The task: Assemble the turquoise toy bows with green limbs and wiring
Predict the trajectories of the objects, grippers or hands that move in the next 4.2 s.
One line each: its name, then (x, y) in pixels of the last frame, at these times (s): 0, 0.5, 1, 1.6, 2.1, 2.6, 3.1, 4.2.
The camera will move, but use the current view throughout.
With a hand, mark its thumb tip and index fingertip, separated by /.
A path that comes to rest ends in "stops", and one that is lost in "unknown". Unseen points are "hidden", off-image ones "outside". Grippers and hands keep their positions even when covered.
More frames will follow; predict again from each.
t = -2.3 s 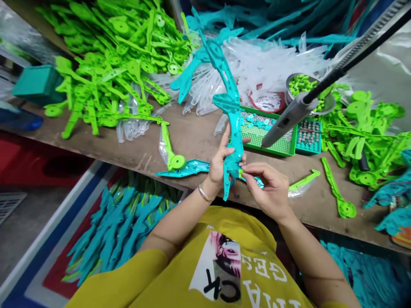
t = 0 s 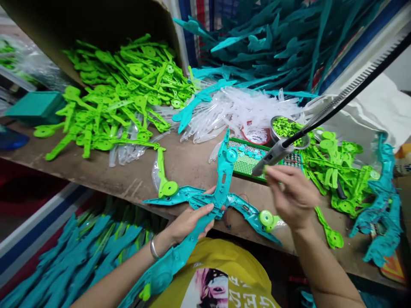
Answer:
turquoise bow cover shell: (207, 214) (206, 218) (207, 218) (210, 224) (199, 160) (218, 153) stops
turquoise bow shell with wiring: (215, 202) (215, 202) (215, 202) (215, 202) (215, 202) (215, 202) (215, 202) (226, 204)
small green peg: (146, 293) (143, 307) (149, 306) hidden hidden hidden (175, 132) (175, 132)
small green peg: (266, 170) (236, 162) (237, 166) (234, 168) (248, 126) (253, 141) (256, 151) (256, 151)
left hand: (216, 204)/(219, 187) (215, 218)/(218, 195) (215, 222)/(218, 199) (217, 229)/(222, 205) (200, 174)/(199, 167) (225, 150)/(218, 145) (217, 160)/(217, 154) (231, 200)/(233, 202)
right hand: (270, 174)/(269, 169) (239, 166)/(235, 165) (239, 171)/(236, 170) (237, 172)/(233, 173) (269, 184)/(270, 178) (277, 202)/(274, 201) (227, 228)/(232, 227) (248, 197)/(246, 194)

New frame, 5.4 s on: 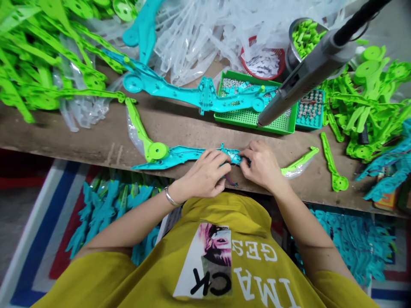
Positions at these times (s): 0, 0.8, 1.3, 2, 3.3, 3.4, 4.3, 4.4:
left hand: (222, 176)/(227, 174) (227, 157)/(231, 151) (224, 163)/(231, 148) (236, 166)/(233, 155) (233, 158)/(229, 162) (234, 158)/(229, 160) (235, 161)/(236, 159) (236, 160)/(235, 159)
right hand: (243, 158)/(239, 157) (235, 159)/(234, 152) (236, 155)/(236, 155) (239, 153)/(250, 139) (236, 155)/(229, 157) (235, 155)/(230, 158) (241, 148)/(238, 144) (241, 147)/(238, 144)

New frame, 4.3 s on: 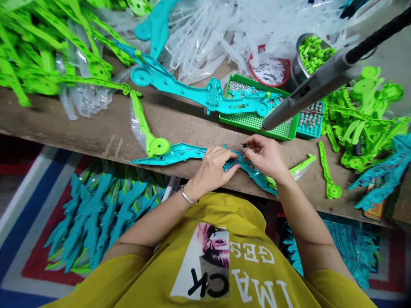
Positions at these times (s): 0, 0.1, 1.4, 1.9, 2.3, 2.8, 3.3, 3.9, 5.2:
left hand: (237, 163)/(237, 160) (237, 161)/(236, 161) (232, 178)/(236, 163) (230, 174)/(235, 162) (229, 176)/(235, 162) (228, 174)/(235, 163) (228, 173)/(237, 165) (227, 172)/(236, 163) (231, 174)/(237, 163)
right hand: (243, 150)/(240, 146) (243, 150)/(240, 146) (244, 153)/(243, 154) (247, 152)/(238, 152) (240, 153)/(235, 151) (237, 154)/(235, 156) (236, 155)/(236, 157) (239, 154)/(237, 158) (261, 147)/(256, 147)

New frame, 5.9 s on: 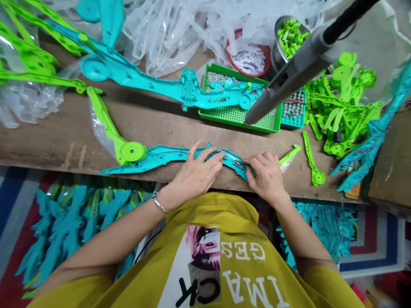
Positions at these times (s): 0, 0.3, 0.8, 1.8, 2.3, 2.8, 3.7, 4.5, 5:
turquoise bow shell with wiring: (209, 156) (209, 156) (209, 155) (208, 155) (213, 154) (217, 155) (217, 154) (202, 154) (162, 167)
green bow limb with clear blade: (287, 159) (287, 159) (287, 159) (287, 159) (287, 159) (287, 159) (287, 155) (290, 148) (290, 148)
green bow limb with clear blade: (107, 126) (107, 126) (107, 126) (107, 126) (107, 126) (107, 126) (107, 126) (107, 126) (116, 113)
left hand: (218, 171)/(222, 166) (218, 170)/(222, 168) (218, 171)/(223, 169) (218, 170)/(223, 169) (226, 171)/(230, 162) (229, 172)/(230, 157) (224, 167)/(230, 156) (226, 170)/(232, 161) (224, 172)/(234, 163)
right hand: (248, 166)/(243, 163) (249, 168)/(244, 166) (250, 170)/(246, 172) (244, 168)/(241, 166) (249, 162)/(246, 164) (255, 161)/(250, 164) (298, 155)/(295, 155) (181, 167)/(164, 167) (119, 162)/(103, 146)

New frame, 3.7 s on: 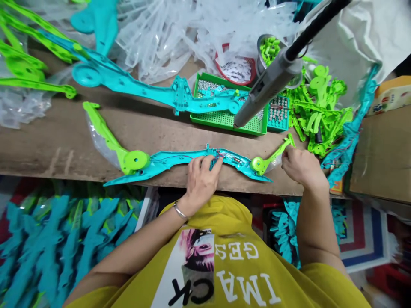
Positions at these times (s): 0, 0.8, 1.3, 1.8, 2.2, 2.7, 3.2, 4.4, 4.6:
turquoise bow cover shell: (182, 96) (182, 96) (182, 96) (175, 88) outside (239, 156) (227, 147) (218, 158) (217, 159)
turquoise bow shell with wiring: (209, 157) (194, 157) (154, 170) (210, 158) (173, 161) (210, 157) (203, 157) (207, 164) (208, 171)
green bow limb with clear blade: (108, 138) (108, 138) (107, 118) (121, 127) stops
left hand: (216, 169)/(222, 158) (218, 172)/(224, 163) (217, 174)/(226, 165) (218, 171)/(225, 160) (216, 173)/(218, 172) (218, 170)/(224, 162) (217, 171)/(221, 163) (215, 182)/(222, 174) (212, 198)/(219, 190)
right hand: (284, 155)/(283, 155) (174, 167)/(157, 168) (110, 165)/(93, 149) (197, 99)/(187, 89) (106, 134)/(92, 123) (250, 169)/(240, 147) (239, 161)/(228, 135) (224, 166)/(217, 147) (223, 168)/(215, 147)

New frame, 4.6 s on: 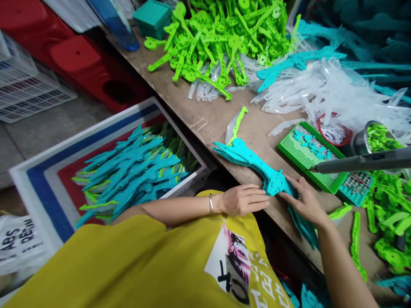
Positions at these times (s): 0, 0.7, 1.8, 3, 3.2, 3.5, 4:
left hand: (259, 208)/(267, 206) (255, 171)/(272, 161) (280, 166)/(262, 164) (262, 191)/(273, 176) (262, 193)/(269, 185) (262, 189)/(270, 180) (264, 191)/(279, 173)
right hand: (280, 192)/(281, 172) (280, 192)/(284, 171) (291, 182)/(283, 180) (264, 195)/(279, 170) stops

